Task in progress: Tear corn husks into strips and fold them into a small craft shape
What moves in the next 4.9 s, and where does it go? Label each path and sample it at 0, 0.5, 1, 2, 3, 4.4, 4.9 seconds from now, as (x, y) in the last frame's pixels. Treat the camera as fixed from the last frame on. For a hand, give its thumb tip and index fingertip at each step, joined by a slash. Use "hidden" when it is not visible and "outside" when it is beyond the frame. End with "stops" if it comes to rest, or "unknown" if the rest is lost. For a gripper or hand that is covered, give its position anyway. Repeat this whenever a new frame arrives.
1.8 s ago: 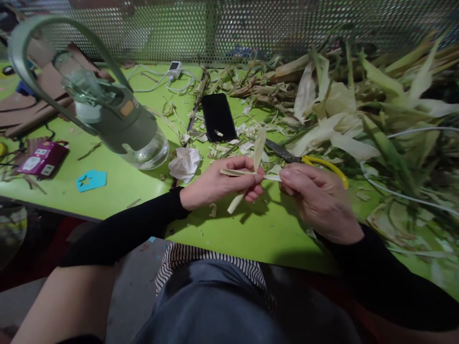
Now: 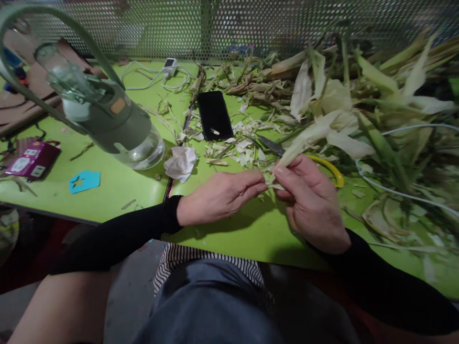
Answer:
knotted corn husk strips: (273, 180) (266, 176) (259, 176) (257, 181) (263, 182) (249, 170) (256, 154)
left hand: (269, 184)/(253, 195) (265, 174)/(255, 191) (256, 178)/(249, 183) (258, 183)/(249, 194) (261, 176)/(263, 172) (254, 166)/(251, 168) (243, 179)/(262, 149)
right hand: (270, 165)/(270, 172) (274, 161)/(273, 170) (259, 173)/(265, 185) (252, 177)/(271, 199) (259, 173)/(269, 183) (256, 168)/(260, 175) (265, 164)/(270, 147)

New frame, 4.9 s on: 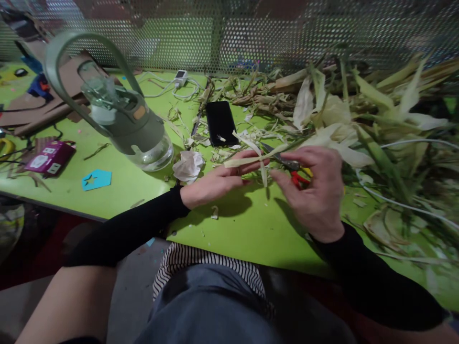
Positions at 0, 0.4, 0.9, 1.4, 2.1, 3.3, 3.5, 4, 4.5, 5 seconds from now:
knotted corn husk strips: (261, 161) (263, 168) (266, 175) (260, 173) (252, 163) (256, 175) (253, 172) (253, 178) (255, 181) (253, 173)
left hand: (248, 184)/(267, 157) (249, 198)/(272, 163) (256, 194)/(275, 158) (258, 163)/(257, 164) (254, 165)/(251, 153) (268, 182)/(256, 173) (261, 173)/(251, 166) (262, 186)/(256, 183) (258, 193)/(254, 190) (266, 172)/(253, 176)
right hand: (269, 171)/(274, 155) (255, 185)/(248, 179) (263, 182)/(256, 179) (273, 185)/(275, 185) (256, 181)/(262, 173) (261, 175)/(263, 172) (258, 176)/(261, 173) (258, 181)/(251, 176) (261, 180)/(257, 180) (262, 177)/(260, 176)

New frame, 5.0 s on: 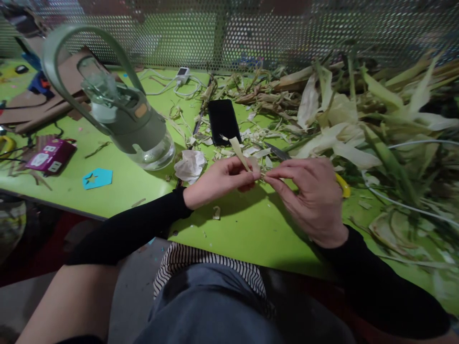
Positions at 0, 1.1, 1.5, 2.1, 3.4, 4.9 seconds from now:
knotted corn husk strips: (257, 174) (261, 172) (261, 170) (259, 178) (261, 176) (262, 184)
left hand: (271, 173)/(257, 177) (264, 170)/(260, 167) (266, 170)/(264, 158) (268, 177)/(263, 175) (274, 181)/(264, 187) (266, 188)/(264, 192)

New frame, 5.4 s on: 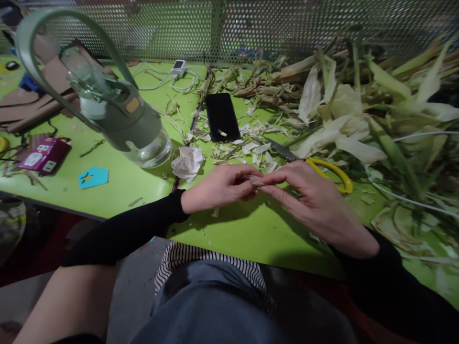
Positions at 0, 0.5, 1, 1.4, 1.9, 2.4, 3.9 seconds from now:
left hand: (258, 183)/(262, 186) (262, 184)/(268, 185) (257, 193)/(268, 185) (260, 191)/(265, 185) (261, 190)/(267, 182) (262, 190)/(265, 180) (260, 186)/(265, 187)
right hand: (263, 185)/(255, 182) (263, 183)/(254, 181) (264, 185)/(260, 188) (264, 186)/(258, 191) (265, 186)/(255, 187) (267, 186)/(257, 189) (270, 184)/(268, 187)

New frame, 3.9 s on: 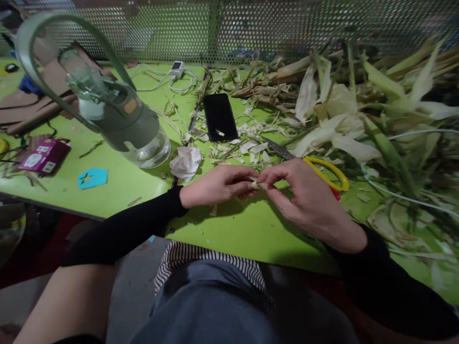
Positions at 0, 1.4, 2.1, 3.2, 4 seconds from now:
left hand: (257, 185)/(262, 186) (261, 186)/(262, 185) (256, 184)/(256, 178) (254, 186)/(254, 167) (255, 182)/(254, 167)
right hand: (267, 183)/(264, 185) (263, 183)/(269, 187) (264, 183)/(255, 185) (251, 189)/(261, 157) (254, 185)/(258, 161)

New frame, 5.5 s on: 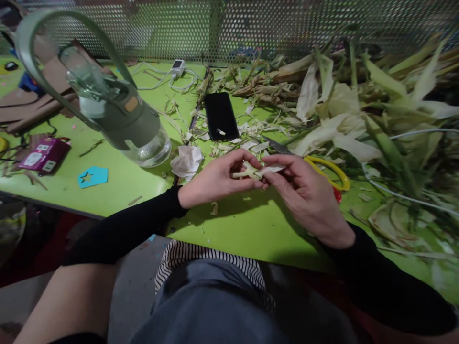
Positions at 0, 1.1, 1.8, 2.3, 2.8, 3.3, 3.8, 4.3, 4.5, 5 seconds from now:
knotted corn husk strips: (255, 173) (261, 177) (263, 182) (247, 156) (265, 166) (273, 145) (271, 145) (271, 149) (274, 149) (267, 153)
left hand: (266, 183)/(258, 170) (269, 182)/(259, 167) (279, 190)/(267, 188) (255, 160)/(248, 159) (269, 167)/(262, 164) (279, 152)/(268, 150) (282, 147)/(265, 151) (273, 154)/(268, 147) (274, 152)/(264, 149) (264, 155)/(262, 154)
right hand: (261, 173)/(260, 162) (260, 173)/(261, 174) (266, 166)/(265, 167) (271, 171)/(268, 176) (266, 164)/(266, 166) (277, 143)/(277, 145) (277, 140)/(274, 142) (281, 139)/(280, 144) (283, 139)/(281, 143) (265, 146)/(264, 150)

